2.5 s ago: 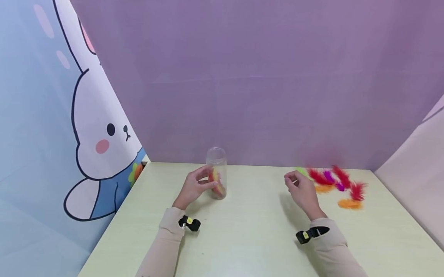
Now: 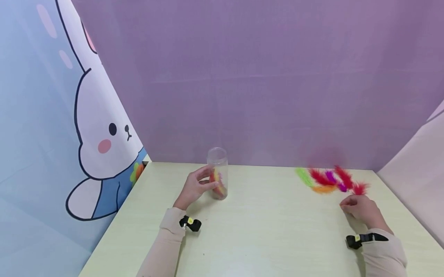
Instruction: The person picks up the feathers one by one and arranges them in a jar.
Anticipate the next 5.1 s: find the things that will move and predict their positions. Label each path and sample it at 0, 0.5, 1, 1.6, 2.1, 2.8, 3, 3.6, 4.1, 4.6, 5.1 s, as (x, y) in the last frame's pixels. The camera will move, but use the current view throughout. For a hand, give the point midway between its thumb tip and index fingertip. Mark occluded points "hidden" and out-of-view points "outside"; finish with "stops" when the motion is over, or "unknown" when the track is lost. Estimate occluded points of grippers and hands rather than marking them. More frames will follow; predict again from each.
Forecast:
orange feather: hidden hidden (345, 202) (339, 196) (331, 191) (313, 180) (309, 179) (299, 177) (283, 172) (270, 164) (254, 155)
right hand: (341, 207) (341, 206) (340, 194) (337, 189) (334, 184) (320, 180) (316, 179) (305, 178) (290, 171) (275, 163) (260, 154)

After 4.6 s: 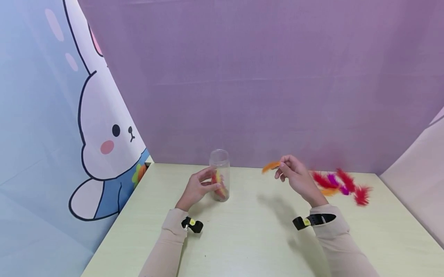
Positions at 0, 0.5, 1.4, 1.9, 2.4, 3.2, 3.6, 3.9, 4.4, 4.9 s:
orange feather: (271, 166) (256, 157) (234, 149) (228, 152) (228, 155) (227, 168) (223, 189) stops
right hand: (277, 165) (262, 155) (241, 148) (233, 149) (230, 151) (227, 153) (231, 157) (245, 167) (279, 180) (311, 180)

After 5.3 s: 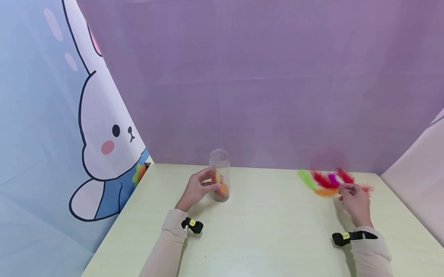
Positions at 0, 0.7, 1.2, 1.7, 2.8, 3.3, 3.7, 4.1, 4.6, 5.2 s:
red feather: (366, 190) (366, 190) (361, 194) (363, 193) (351, 181) (342, 173) (333, 167) (324, 165) (310, 168) (298, 164)
right hand: (339, 187) (365, 199) (361, 203) (361, 206) (361, 186) (351, 180) (346, 177) (339, 175) (331, 175) (321, 171)

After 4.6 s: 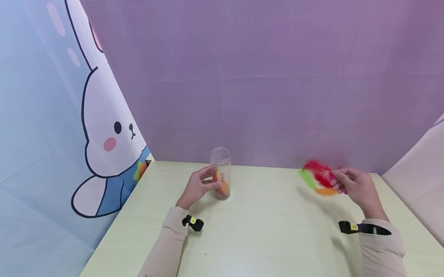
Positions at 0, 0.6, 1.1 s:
red feather: (317, 168) (306, 164) (297, 168)
right hand: (332, 174) (323, 170) (312, 168)

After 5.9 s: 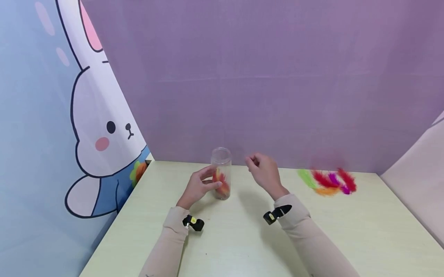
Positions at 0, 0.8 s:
right hand: (245, 162) (292, 178)

